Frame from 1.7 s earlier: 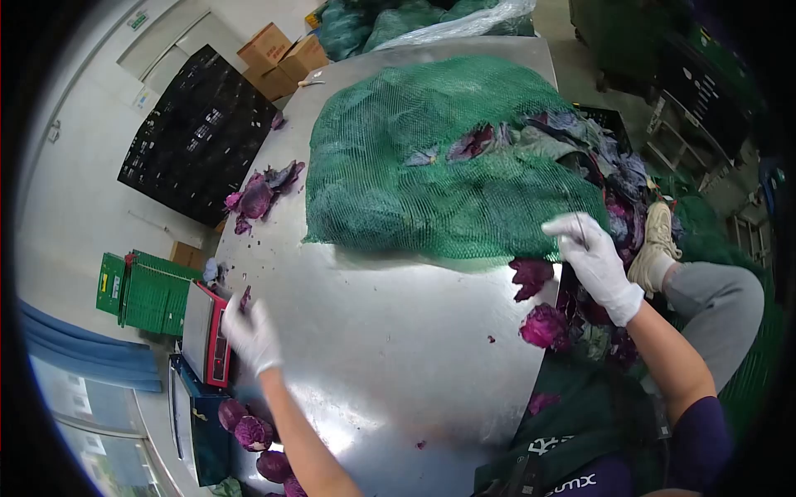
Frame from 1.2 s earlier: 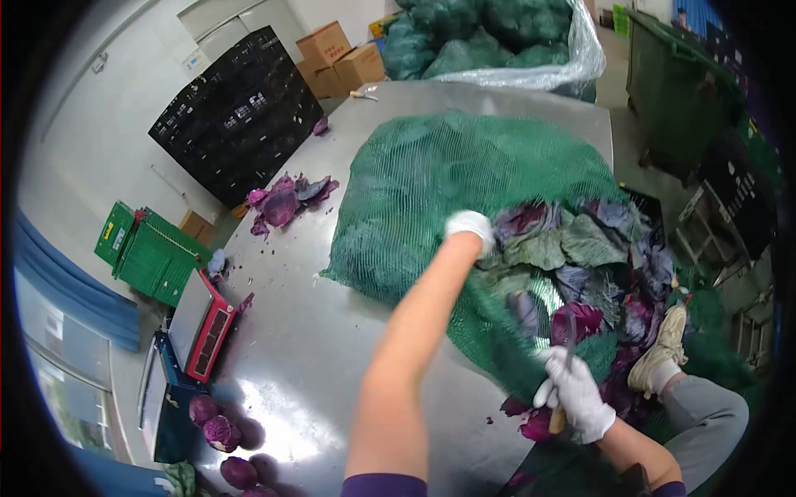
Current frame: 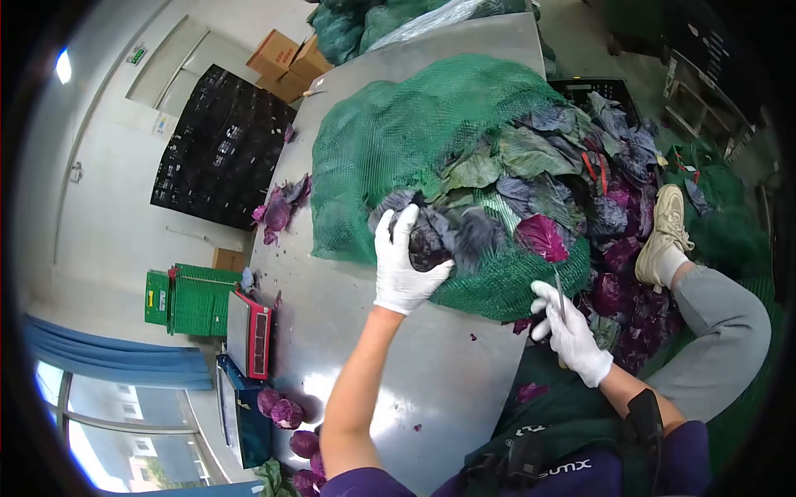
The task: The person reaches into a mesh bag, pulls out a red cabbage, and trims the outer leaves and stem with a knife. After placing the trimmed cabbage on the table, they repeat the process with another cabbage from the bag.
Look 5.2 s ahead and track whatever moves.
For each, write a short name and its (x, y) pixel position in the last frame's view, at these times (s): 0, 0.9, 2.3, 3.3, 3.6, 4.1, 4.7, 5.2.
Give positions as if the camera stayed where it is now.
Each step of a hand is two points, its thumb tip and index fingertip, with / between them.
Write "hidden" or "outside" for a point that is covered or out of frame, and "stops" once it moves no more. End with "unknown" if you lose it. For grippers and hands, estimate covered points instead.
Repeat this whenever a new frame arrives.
curved knife with wooden handle: (561, 304) (535, 323) (536, 326) (544, 295) (546, 310) (547, 335) (524, 351) (521, 350)
red cabbage: (417, 236) (512, 347) (492, 363) (511, 352) (501, 354) (514, 349) stops
left hand: (444, 265)/(410, 207) (532, 365)/(501, 322) (511, 383)/(465, 340) (524, 369)/(490, 325) (511, 381)/(495, 325) (527, 365)/(492, 326) (531, 371)/(497, 324) (531, 371)/(495, 323)
right hand: (548, 308)/(536, 290) (532, 312)/(539, 299) (532, 346)/(537, 324) (550, 307)/(543, 295) (526, 346)/(524, 302) (554, 339)/(543, 325) (532, 360)/(530, 316) (531, 358)/(530, 315)

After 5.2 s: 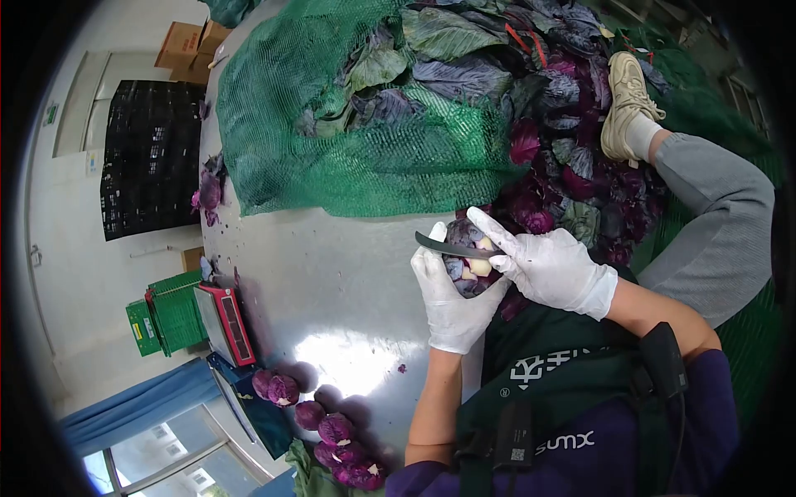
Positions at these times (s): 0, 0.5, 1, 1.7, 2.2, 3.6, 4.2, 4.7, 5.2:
curved knife with wooden handle: (479, 253) (511, 181) (480, 254) (496, 221) (454, 248) (510, 229) (509, 240) (512, 245) (478, 256)
red cabbage: (470, 258) (481, 268) (471, 265) (473, 266) (454, 263) (495, 256) (480, 263) (466, 262) (466, 262)
left hand: (502, 278)/(438, 227) (503, 289)/(445, 243) (504, 283)/(437, 248) (504, 284)/(431, 248) (492, 279)/(419, 240) (520, 268)/(458, 230) (509, 280)/(438, 242) (501, 289)/(432, 241) (503, 289)/(437, 243)
right hand: (495, 262)/(478, 206) (519, 184)/(515, 173) (486, 280)/(485, 245) (494, 267)/(495, 203) (472, 271)/(473, 250) (511, 248)/(504, 209) (510, 252)/(503, 221) (493, 272)/(494, 233) (492, 281)/(480, 256)

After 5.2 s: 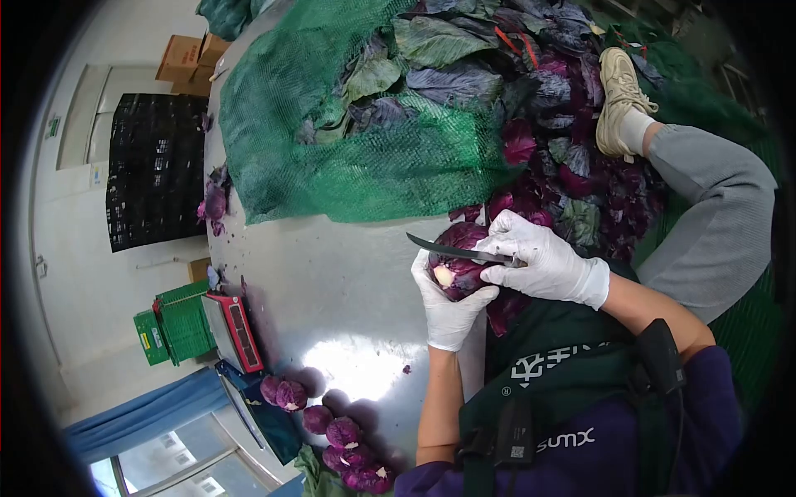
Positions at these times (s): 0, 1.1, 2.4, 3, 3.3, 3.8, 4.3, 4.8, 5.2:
curved knife with wooden handle: (473, 255) (499, 235) (479, 222) (469, 239) (440, 269) (484, 263) (506, 230) (486, 211) (480, 197)
red cabbage: (463, 261) (453, 268) (457, 282) (446, 326) (436, 338) (284, 392) (254, 399) hidden hidden
green mesh bag: (354, 118) (354, 118) (354, 118) (354, 118) (354, 118) (354, 118) (354, 118) (354, 118) (336, 113)
left hand: (499, 286)/(434, 244) (438, 296)/(424, 253) (396, 293)/(439, 245) (387, 338)/(435, 265) (384, 368)/(425, 283) (297, 353)/(294, 349) (291, 377)/(272, 388) (333, 112)/(333, 114) (271, 168)/(255, 171)
right hand: (487, 278)/(475, 254) (481, 267)/(485, 232) (474, 277)/(461, 232) (462, 291)/(466, 285) (436, 332)/(451, 309) (472, 290)/(475, 277) (491, 249)/(490, 244) (471, 232)/(473, 227) (468, 219)/(467, 216)

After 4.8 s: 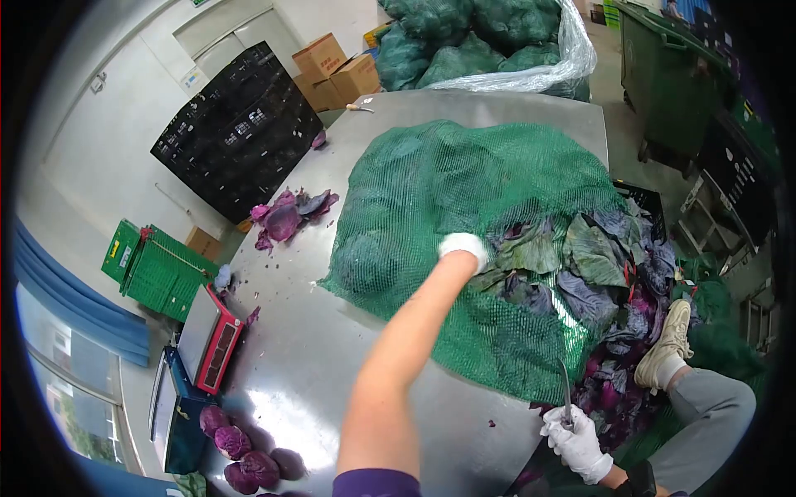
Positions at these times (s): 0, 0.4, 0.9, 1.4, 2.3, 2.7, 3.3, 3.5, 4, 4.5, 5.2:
curved knife with wooden handle: (568, 413) (568, 400) (551, 430) (649, 378) (637, 336) (570, 419) (567, 409) (556, 423) (569, 423) (601, 368) (539, 469)
red cabbage: hidden (390, 257) (468, 290) (598, 354) (546, 424) (548, 424) (536, 438) (519, 452) (535, 445) (527, 447) (521, 464)
left hand: (476, 251)/(470, 251) (390, 258)/(364, 243) (464, 310)/(461, 248) (589, 384)/(576, 300) (556, 433)/(524, 390) (560, 433)/(529, 390) (541, 459)/(518, 405) (511, 464)/(490, 435) (539, 455)/(526, 413) (533, 463)/(509, 422) (534, 479)/(505, 437)
right hand: (549, 424)/(550, 420) (551, 413)/(549, 409) (539, 436)/(537, 430) (603, 415)/(656, 361) (624, 353)/(633, 338) (577, 438)/(580, 422) (566, 428)/(564, 422) (540, 460)/(550, 424) (570, 448)/(578, 413) (601, 386)/(597, 367) (550, 482)/(558, 446)

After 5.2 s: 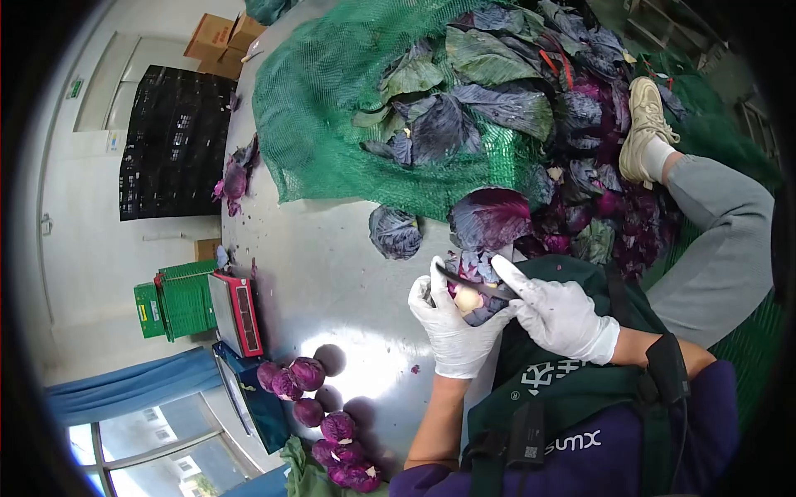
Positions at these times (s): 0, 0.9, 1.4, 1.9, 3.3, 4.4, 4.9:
curved knife with wooden handle: (490, 291) (475, 278) (592, 185) (511, 258) hidden (486, 256) (512, 243)
red cabbage: (475, 290) (482, 302) (480, 293) (479, 281) (491, 265) (480, 265) (481, 270)
left hand: (507, 307)/(434, 262) (518, 310)/(470, 276) (519, 309)/(440, 275) (523, 303)/(450, 266) (513, 279)/(486, 236) (502, 290)/(455, 239) (508, 294)/(442, 244)
right hand: (514, 306)/(502, 258) (491, 306)/(490, 266) (573, 199)/(575, 191) (515, 281)/(510, 258) (605, 222)/(608, 230) (512, 271)/(494, 233) (533, 263)/(517, 232)

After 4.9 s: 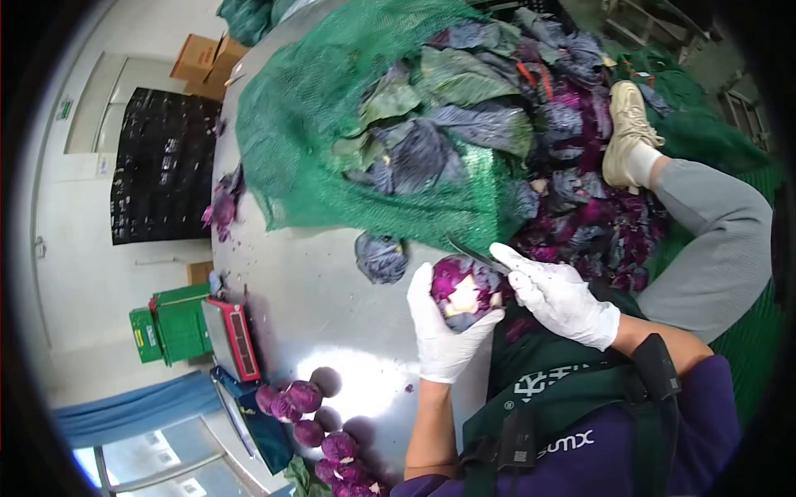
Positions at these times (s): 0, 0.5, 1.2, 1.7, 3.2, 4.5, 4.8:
curved knife with wooden handle: (495, 265) (474, 287) (521, 194) (491, 295) (464, 283) hidden hidden
red cabbage: (466, 292) (466, 287) (469, 306) (469, 314) (466, 307) (457, 310) (457, 316)
left hand: (495, 313)/(427, 269) (501, 307)/(434, 260) (504, 338)/(433, 297) (502, 342)/(431, 309) (486, 336)/(429, 275) (464, 327)/(421, 281) (457, 337)/(420, 291)
right hand: (516, 283)/(499, 253) (503, 298)/(475, 242) (530, 207)/(521, 190) (499, 312)/(493, 295) (492, 302)/(464, 271) (494, 268)/(487, 221) (497, 269)/(505, 259)

